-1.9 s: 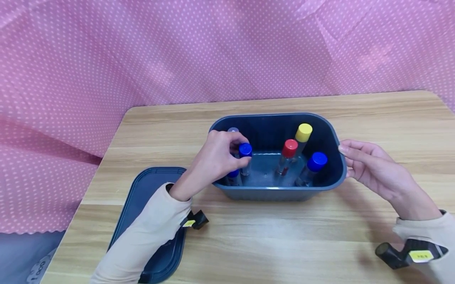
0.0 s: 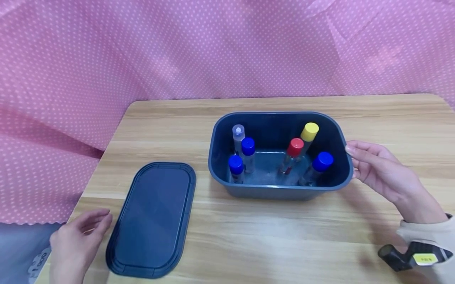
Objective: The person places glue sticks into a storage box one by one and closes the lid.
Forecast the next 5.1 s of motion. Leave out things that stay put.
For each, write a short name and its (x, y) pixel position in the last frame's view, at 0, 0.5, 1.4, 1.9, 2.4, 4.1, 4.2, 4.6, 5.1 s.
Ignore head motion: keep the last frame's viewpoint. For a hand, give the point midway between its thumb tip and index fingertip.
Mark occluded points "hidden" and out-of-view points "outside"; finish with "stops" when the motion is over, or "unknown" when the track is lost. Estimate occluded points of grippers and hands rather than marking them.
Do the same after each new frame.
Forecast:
dark blue box lid: (152, 218) (152, 218) (152, 217) (163, 216) (170, 210) (151, 155) (151, 153) (154, 143) (165, 128)
left hand: (105, 212) (95, 239) (99, 245) (124, 243) (133, 234) (113, 186) (114, 184) (117, 177) (123, 167)

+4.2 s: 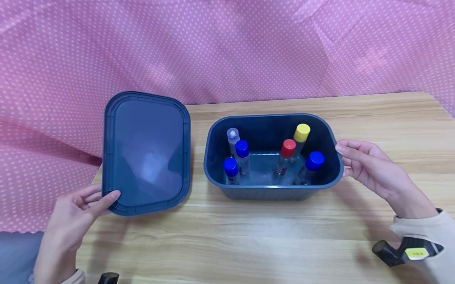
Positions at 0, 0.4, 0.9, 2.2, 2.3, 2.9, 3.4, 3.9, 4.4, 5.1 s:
dark blue box lid: (146, 153) (149, 143) (159, 128) (200, 116) (208, 117) (247, 129) (256, 139) (266, 132) (275, 137) (275, 146)
left hand: (112, 188) (115, 181) (121, 169) (148, 152) (153, 152) (180, 152) (195, 153) (187, 137) (197, 141) (202, 147)
right hand: (332, 151) (332, 150) (333, 150) (345, 141) (348, 139) (326, 147) (322, 145) (336, 147) (339, 138) (335, 146)

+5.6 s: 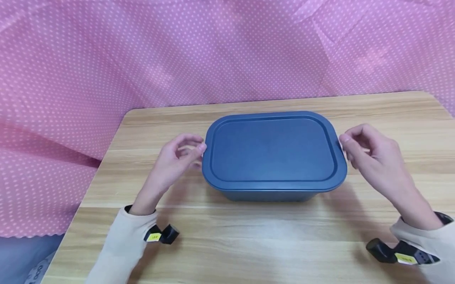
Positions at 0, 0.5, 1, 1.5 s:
left hand: (202, 144) (236, 138) (238, 140) unknown
right hand: (337, 139) (294, 131) (291, 135) unknown

